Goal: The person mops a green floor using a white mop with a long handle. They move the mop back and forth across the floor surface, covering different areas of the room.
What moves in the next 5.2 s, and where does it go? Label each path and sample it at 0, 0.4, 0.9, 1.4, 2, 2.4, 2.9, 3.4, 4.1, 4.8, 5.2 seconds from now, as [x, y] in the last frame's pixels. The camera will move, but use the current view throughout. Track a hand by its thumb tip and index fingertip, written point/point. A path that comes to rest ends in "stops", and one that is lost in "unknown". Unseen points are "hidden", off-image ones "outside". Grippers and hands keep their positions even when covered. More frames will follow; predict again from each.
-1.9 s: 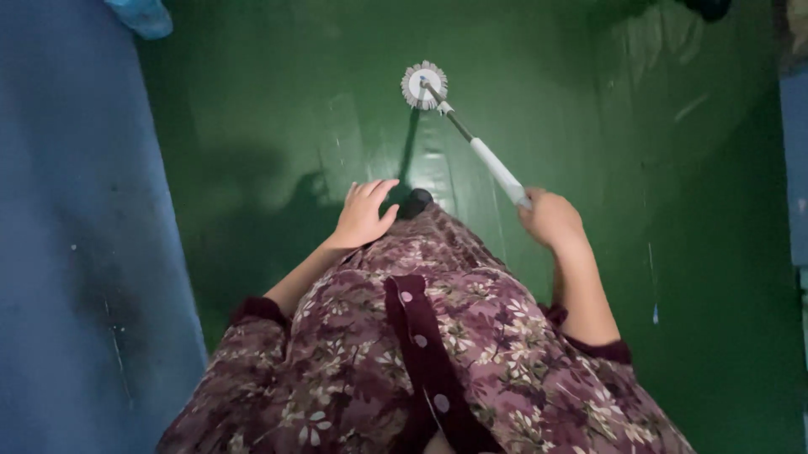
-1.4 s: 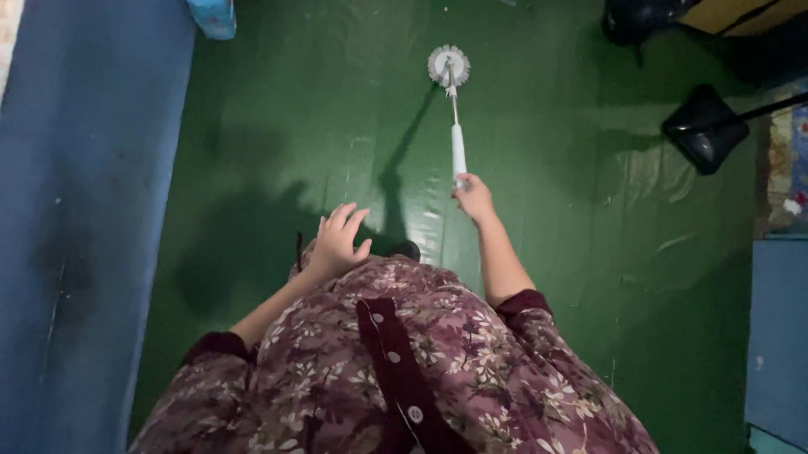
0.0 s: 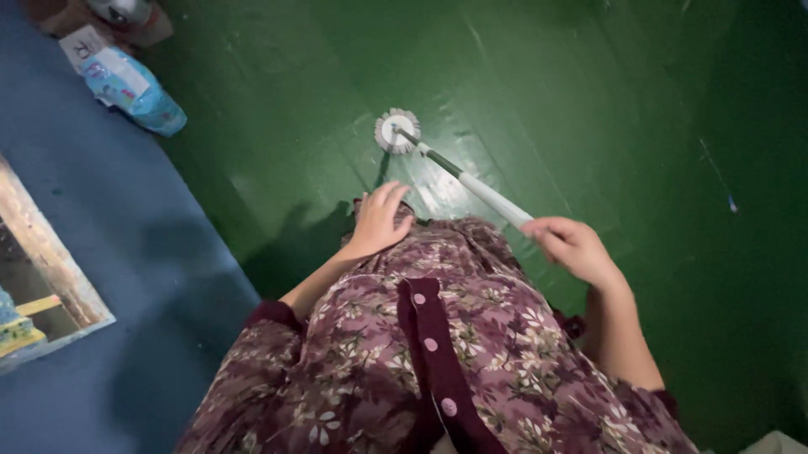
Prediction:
white long-handled mop: [461, 175] [403, 105] [439, 176] [422, 95] [473, 156] [440, 106] [434, 104] [421, 95] [378, 2] [443, 222] [436, 190]
left hand: [409, 219]/[409, 186] [408, 215]/[404, 182] [427, 214]/[423, 183] [418, 218]/[410, 183] [385, 223]/[375, 191] [367, 216]/[353, 184] [355, 231]/[336, 202] [355, 224]/[335, 196] [353, 231]/[329, 208] [381, 239]/[383, 205] [415, 242]/[421, 212]
right hand: [539, 237]/[525, 230] [445, 173]/[439, 164] [531, 241]/[521, 236] [456, 151]/[448, 145] [553, 187]/[546, 180] [481, 146]/[474, 144] [474, 159]/[464, 149] [482, 111]/[473, 113] [405, 54]/[404, 51] [536, 284]/[526, 264] [501, 236]/[495, 229]

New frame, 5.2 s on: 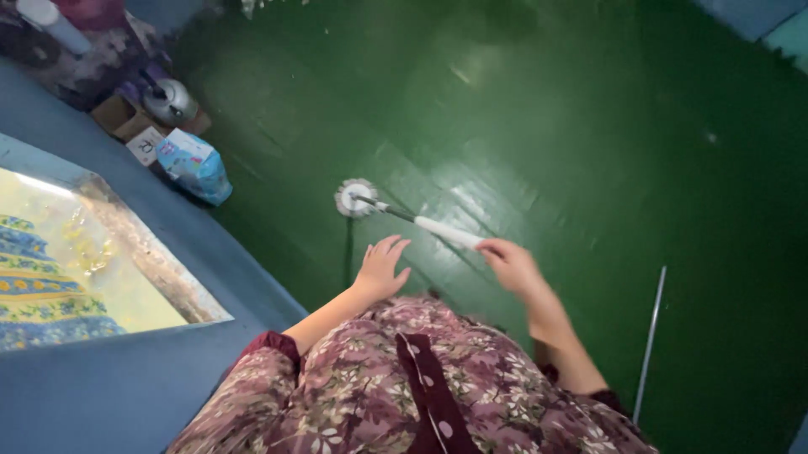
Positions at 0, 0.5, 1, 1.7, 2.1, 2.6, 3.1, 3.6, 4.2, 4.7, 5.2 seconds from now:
white long-handled mop: [418, 221] [422, 210] [439, 240] [402, 216] [483, 261] [402, 190] [437, 234] [391, 174] [435, 204] [367, 162] [404, 207]
left hand: [407, 272]/[408, 242] [432, 268]/[429, 241] [416, 267]/[408, 238] [396, 264]/[388, 235] [391, 266]/[389, 242] [413, 265]/[410, 238] [425, 252]/[417, 225] [407, 247]/[391, 221] [401, 250]/[388, 226] [387, 246]/[379, 219] [389, 230]/[383, 203]
right hand: [485, 254]/[479, 247] [492, 257]/[481, 245] [535, 297]/[515, 281] [488, 251]/[484, 245] [594, 324]/[581, 318] [462, 230]/[457, 226] [497, 287]/[486, 281] [440, 218]/[429, 214] [499, 254]/[487, 256] [422, 210]/[411, 209] [474, 273]/[459, 269]

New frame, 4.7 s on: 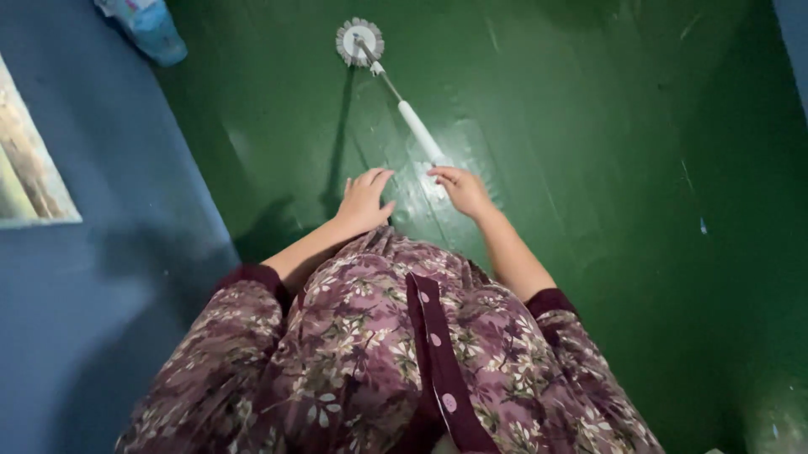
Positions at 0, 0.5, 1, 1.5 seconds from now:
white long-handled mop: [403, 105] [439, 170] [438, 102] [518, 128]
left hand: [392, 204]/[393, 173] [400, 188]/[404, 157] [408, 193]/[409, 160] [434, 190]/[431, 159]
right hand: [441, 180]/[430, 174] [489, 268]/[475, 258] [444, 175]/[434, 164] [565, 209]/[551, 201]

